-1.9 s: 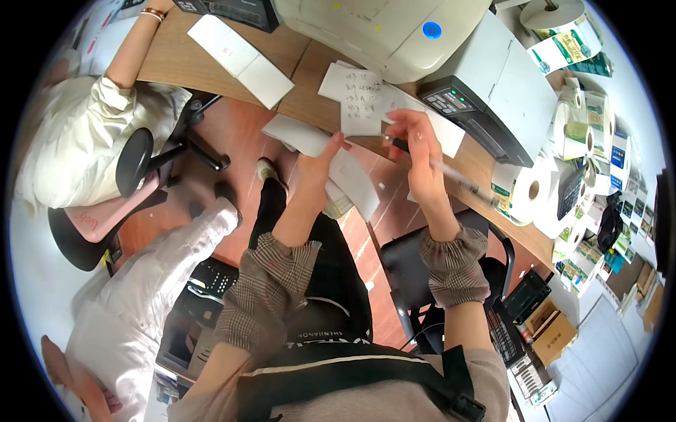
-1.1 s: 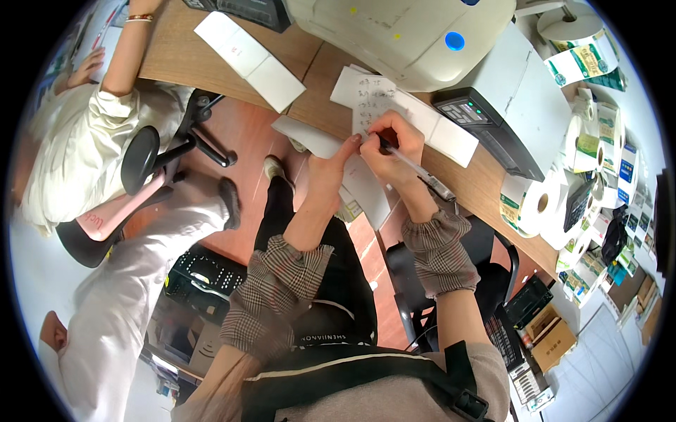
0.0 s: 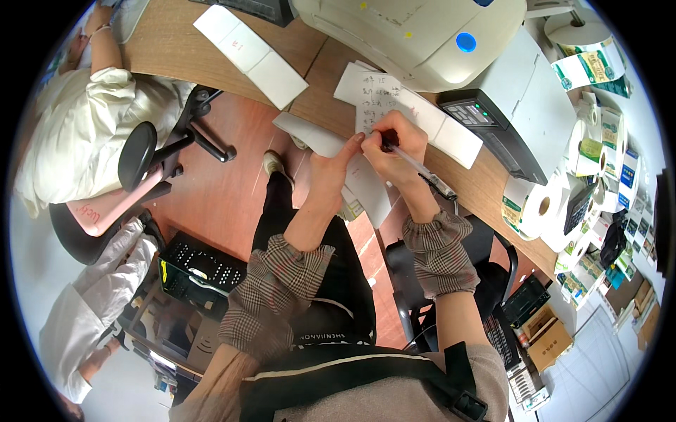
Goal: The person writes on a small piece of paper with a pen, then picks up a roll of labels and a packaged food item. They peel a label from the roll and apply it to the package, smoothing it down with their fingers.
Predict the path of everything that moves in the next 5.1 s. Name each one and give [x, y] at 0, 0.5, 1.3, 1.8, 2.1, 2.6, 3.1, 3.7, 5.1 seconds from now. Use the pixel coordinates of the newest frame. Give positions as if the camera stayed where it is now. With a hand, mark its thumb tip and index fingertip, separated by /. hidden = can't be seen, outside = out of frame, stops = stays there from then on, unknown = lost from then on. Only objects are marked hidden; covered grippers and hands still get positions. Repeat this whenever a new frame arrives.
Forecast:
clear pen with black grip: [415, 166] [416, 165] [427, 169] [422, 171] [431, 191] [369, 238] [390, 219] [393, 217] [411, 212]
folded bundle of label strips: [344, 165] [345, 164] [346, 165] [346, 166] [345, 167] [294, 196] [300, 191] [308, 189] [320, 190]
left hand: [361, 139]/[358, 134] [360, 140]/[358, 133] [359, 138]/[356, 136] [359, 137]/[356, 136] [358, 139]/[355, 139] [271, 161]/[294, 155] [269, 172]/[269, 156] [285, 176]/[282, 158] [310, 171]/[306, 149]
right hand: [375, 131]/[380, 131] [377, 133]/[379, 133] [386, 133]/[390, 132] [386, 135]/[392, 134] [412, 137]/[413, 129] [340, 211]/[345, 194] [345, 197]/[347, 197] [346, 193]/[347, 194] [362, 185]/[366, 191]

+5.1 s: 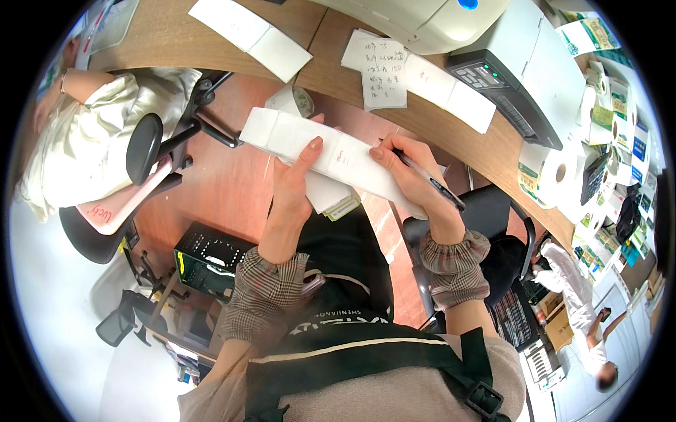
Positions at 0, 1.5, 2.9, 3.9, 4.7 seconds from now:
clear pen with black grip: [428, 178] [404, 218] [408, 183] [397, 222] [467, 134]
folded bundle of label strips: [333, 160] [273, 204] [275, 241] [283, 228] [333, 152]
left hand: [321, 142]/[315, 121] [245, 200]/[277, 155] [206, 216]/[213, 179] [224, 219]/[247, 169] [328, 127]/[333, 114]
right hand: [375, 153]/[380, 160] [338, 204]/[331, 187] [295, 190]/[310, 189] [315, 201]/[324, 187] [434, 80]/[425, 76]

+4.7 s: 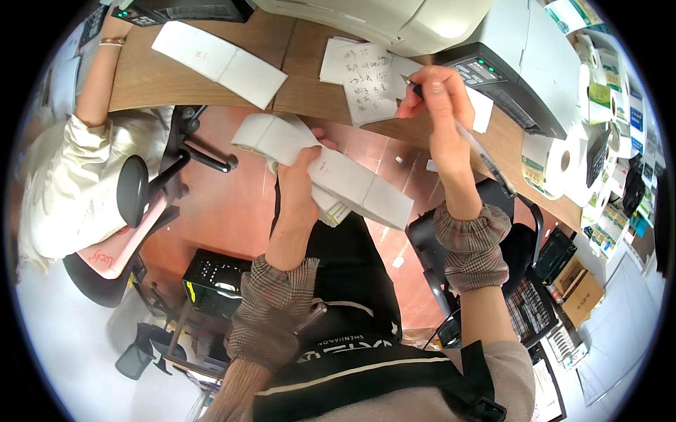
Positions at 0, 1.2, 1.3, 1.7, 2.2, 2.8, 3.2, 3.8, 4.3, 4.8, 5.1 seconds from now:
clear pen with black grip: [468, 139] [441, 137] [425, 123] [434, 110] [430, 110] [434, 116] [442, 114] [446, 112] [445, 116] [479, 166] [398, 245]
small handwritten paper note: [369, 87] [353, 97] [352, 96] [345, 97] [345, 98] [347, 99] [351, 99] stops
folded bundle of label strips: [324, 174] [353, 160] [354, 159] [356, 159] [358, 160] [360, 159] [362, 159] [358, 160] [325, 178] [309, 210] [311, 228]
left hand: [315, 148]/[319, 132] [350, 95]/[340, 90] [349, 95]/[340, 90] [350, 96]/[341, 92] [350, 95]/[344, 92] [350, 96]/[344, 92] [350, 94]/[345, 94] [345, 98]/[343, 101] [313, 145]/[314, 144] [287, 185]/[290, 179] [281, 196]/[288, 185]
right hand: [424, 83]/[413, 79] [384, 105]/[383, 89] [374, 94]/[374, 80] [364, 94]/[371, 86] [364, 92]/[372, 86] [367, 91]/[375, 87] [375, 92]/[384, 87] [384, 81]/[389, 78] [385, 79]/[389, 77] [420, 125]/[414, 118] [357, 231]/[352, 223]

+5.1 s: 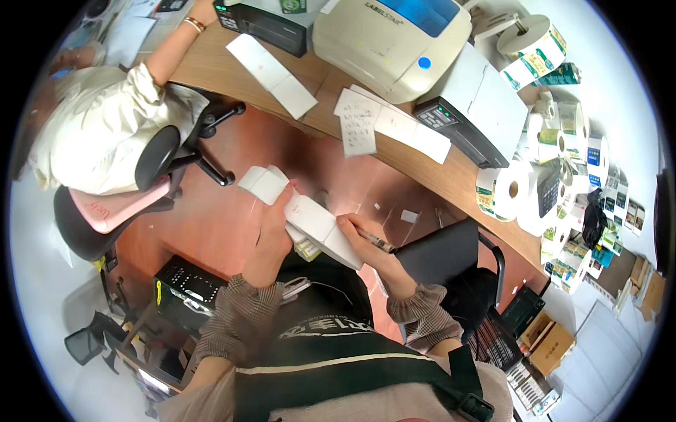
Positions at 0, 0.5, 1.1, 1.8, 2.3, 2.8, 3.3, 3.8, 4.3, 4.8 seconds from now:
clear pen with black grip: [372, 238] [352, 224] [301, 164] [407, 186] [413, 177] [413, 180] [296, 115] [281, 68] [251, 52] [427, 214]
folded bundle of label strips: [306, 216] [266, 202] [250, 172] [318, 173] [326, 172] [308, 178] [252, 178] [226, 171] [223, 165] [257, 155]
white label strip with red marking: [271, 75] [271, 75] [271, 75] [271, 75] [271, 75] [271, 75] [271, 75] [262, 65] [253, 72] [413, 135]
left hand: [289, 187]/[294, 182] [253, 178]/[263, 168] [244, 145]/[251, 142] [320, 145]/[322, 146] [330, 146]/[328, 147] [297, 150]/[305, 150] [239, 152]/[254, 148] [213, 144]/[225, 140] [212, 135]/[222, 132] [252, 122]/[259, 121]
right hand: [342, 222]/[338, 218] [311, 207]/[311, 198] [280, 123]/[282, 115] [382, 162]/[383, 155] [381, 153]/[379, 149] [377, 149]/[368, 151] [299, 117]/[299, 112] [287, 88]/[297, 80] [255, 79]/[263, 72] [436, 242]/[448, 228]

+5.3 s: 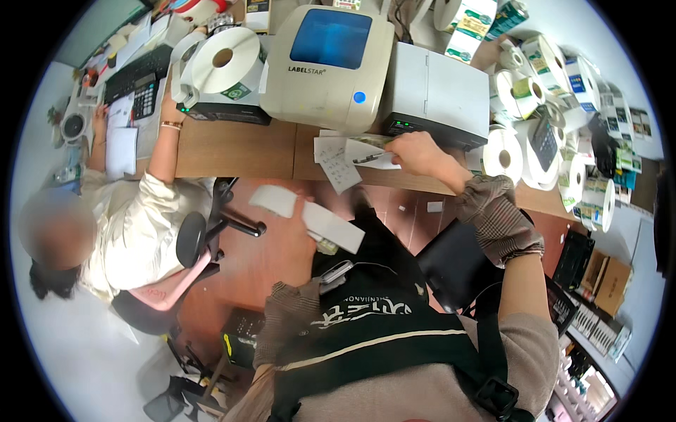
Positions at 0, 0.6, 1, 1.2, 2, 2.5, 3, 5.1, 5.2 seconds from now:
clear pen with black grip: [370, 157] [346, 143] [345, 141] [340, 146] [366, 156] [366, 178] [518, 214] [567, 99] [578, 109]
small handwritten paper note: [338, 168] [338, 168] [338, 168] [339, 167] [282, 176] [248, 195] [262, 191] [481, 131] [490, 131]
folded bundle of label strips: [313, 218] [340, 211] [346, 214] [347, 215] [301, 227] [280, 233] [306, 241] [473, 211] [478, 211]
white label strip with red marking: [372, 151] [371, 150] [370, 151] [364, 155] [368, 141] [391, 194] [491, 245] [509, 167] [509, 167]
stack of white label strips: [364, 151] [364, 151] [377, 156] [369, 160] [370, 142] [394, 198] [493, 247] [509, 167] [509, 167]
folded bundle of green printed labels: hidden hidden hidden hidden hidden hidden hidden [561, 90] [589, 114]
left hand: [301, 198]/[299, 193] [336, 186]/[331, 184] [339, 187]/[335, 186] [341, 187]/[335, 183] [289, 199]/[289, 196] [260, 207]/[266, 212] [277, 210]/[280, 216] [455, 168]/[452, 178] [464, 168]/[459, 177]
right hand: [399, 162]/[396, 155] [375, 154]/[372, 134] [373, 157]/[371, 136] [362, 171]/[368, 140] [392, 155]/[392, 152] [392, 189]/[395, 182] [496, 223]/[493, 221] [574, 117]/[572, 110] [592, 133]/[590, 128]

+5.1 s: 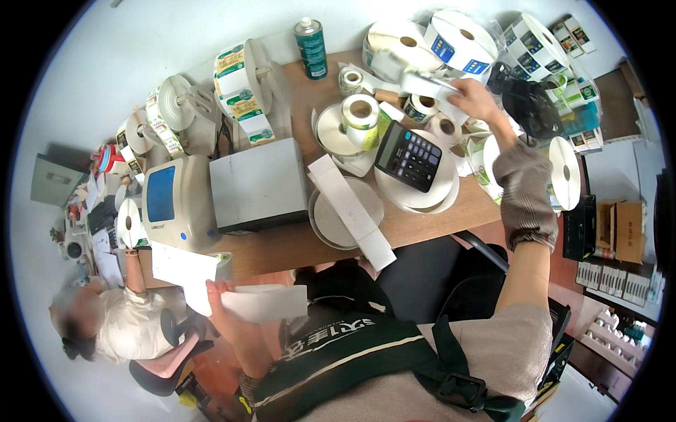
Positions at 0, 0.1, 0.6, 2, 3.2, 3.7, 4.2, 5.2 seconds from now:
clear pen with black grip: [431, 82] [428, 92] [326, 342] [244, 377] [282, 379] [274, 377] [280, 379] [241, 367]
small handwritten paper note: [184, 265] [187, 262] [229, 255] hidden hidden hidden hidden hidden
folded bundle of label strips: [254, 302] [253, 302] [249, 308] [203, 348] [187, 341] [206, 357] [204, 359] [192, 338]
folded bundle of green printed labels: [417, 78] [451, 85] [252, 294] [223, 361] [253, 351] [247, 350] [251, 348] [208, 333]
left hand: [208, 282]/[215, 287] [211, 281]/[217, 286] [249, 290]/[243, 279] [227, 367]/[226, 356] [221, 370]/[217, 349] [185, 349]/[209, 341] [181, 355]/[200, 335] [225, 366]/[223, 344]
right hand: [450, 99]/[447, 91] [466, 107]/[464, 102] [294, 344]/[268, 301] [236, 374]/[232, 367] [265, 367]/[264, 360] [258, 366]/[258, 358] [263, 366]/[261, 357] [242, 369]/[237, 361]

